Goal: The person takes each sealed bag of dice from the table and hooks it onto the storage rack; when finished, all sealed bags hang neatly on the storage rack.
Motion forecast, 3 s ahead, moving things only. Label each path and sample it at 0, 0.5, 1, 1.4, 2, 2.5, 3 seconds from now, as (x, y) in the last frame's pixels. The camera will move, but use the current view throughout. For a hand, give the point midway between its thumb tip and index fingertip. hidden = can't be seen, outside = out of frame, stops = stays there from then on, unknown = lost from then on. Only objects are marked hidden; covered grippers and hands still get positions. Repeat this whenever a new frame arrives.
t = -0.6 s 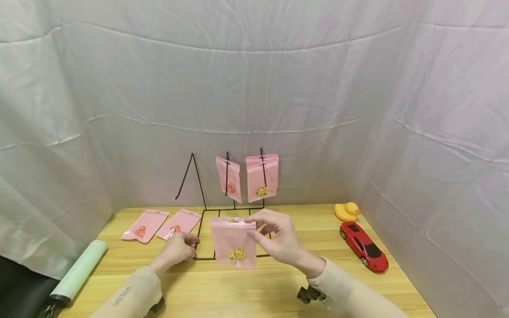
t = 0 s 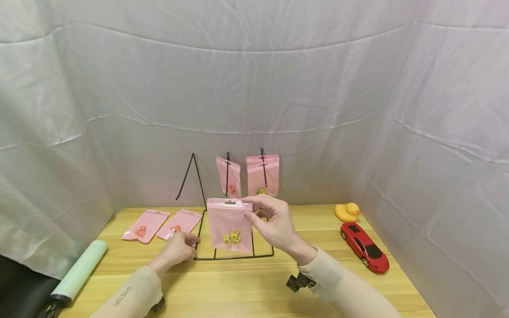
pink bag of yellow dice: (231, 224) (226, 217) (227, 209) (228, 203) (228, 194) (226, 188) (228, 184)
right hand: (245, 208) (240, 200) (240, 193) (238, 187) (238, 180) stops

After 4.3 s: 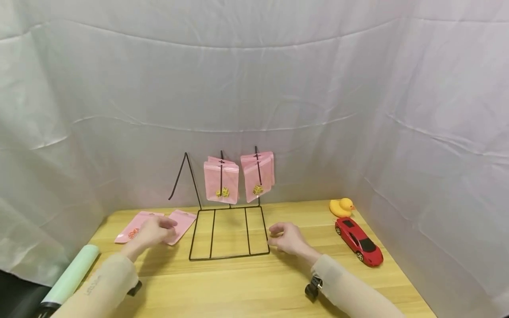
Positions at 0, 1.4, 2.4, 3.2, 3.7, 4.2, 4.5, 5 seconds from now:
pink bag of orange dice: (136, 226) (131, 218) (148, 219) (162, 229) (167, 227) (168, 221) (170, 220) (171, 217)
left hand: (177, 229) (126, 208) (139, 211) (150, 226) (153, 223) (153, 219) (155, 217) (157, 213)

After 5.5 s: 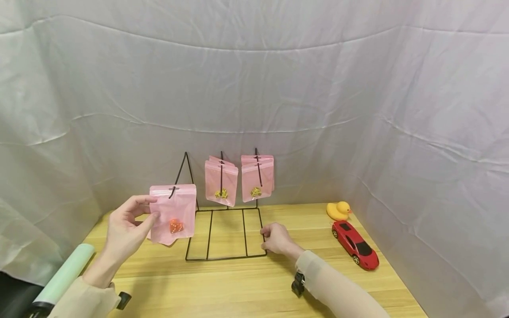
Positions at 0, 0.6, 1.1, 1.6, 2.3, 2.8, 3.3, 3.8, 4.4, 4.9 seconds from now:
pink bag of orange dice: (173, 212) (174, 207) (177, 201) (178, 193) (182, 184) (184, 180) stops
pink bag of orange dice: (167, 242) (167, 242) (167, 242) (167, 242) (167, 242) (167, 242) (167, 242) (167, 242) (170, 226) (155, 233)
left hand: (159, 207) (161, 202) (164, 196) (167, 187) (172, 177) (174, 173) (170, 174) (160, 205) (167, 226) (148, 231)

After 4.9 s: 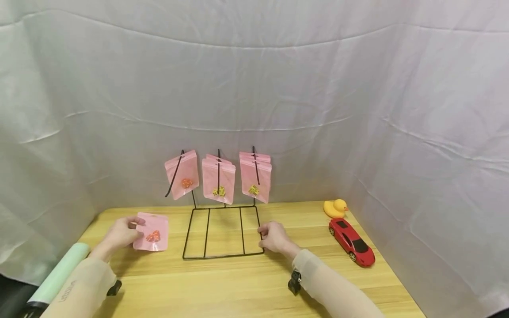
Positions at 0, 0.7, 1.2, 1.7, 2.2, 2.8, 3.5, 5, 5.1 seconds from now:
pink bag of orange dice: (152, 231) (147, 237) (160, 234) (162, 236) (165, 237) (162, 226) (167, 221) (173, 205) (174, 204)
left hand: (145, 230) (141, 232) (150, 232) (149, 237) (146, 239) (144, 228) (150, 223) (159, 204) (159, 203)

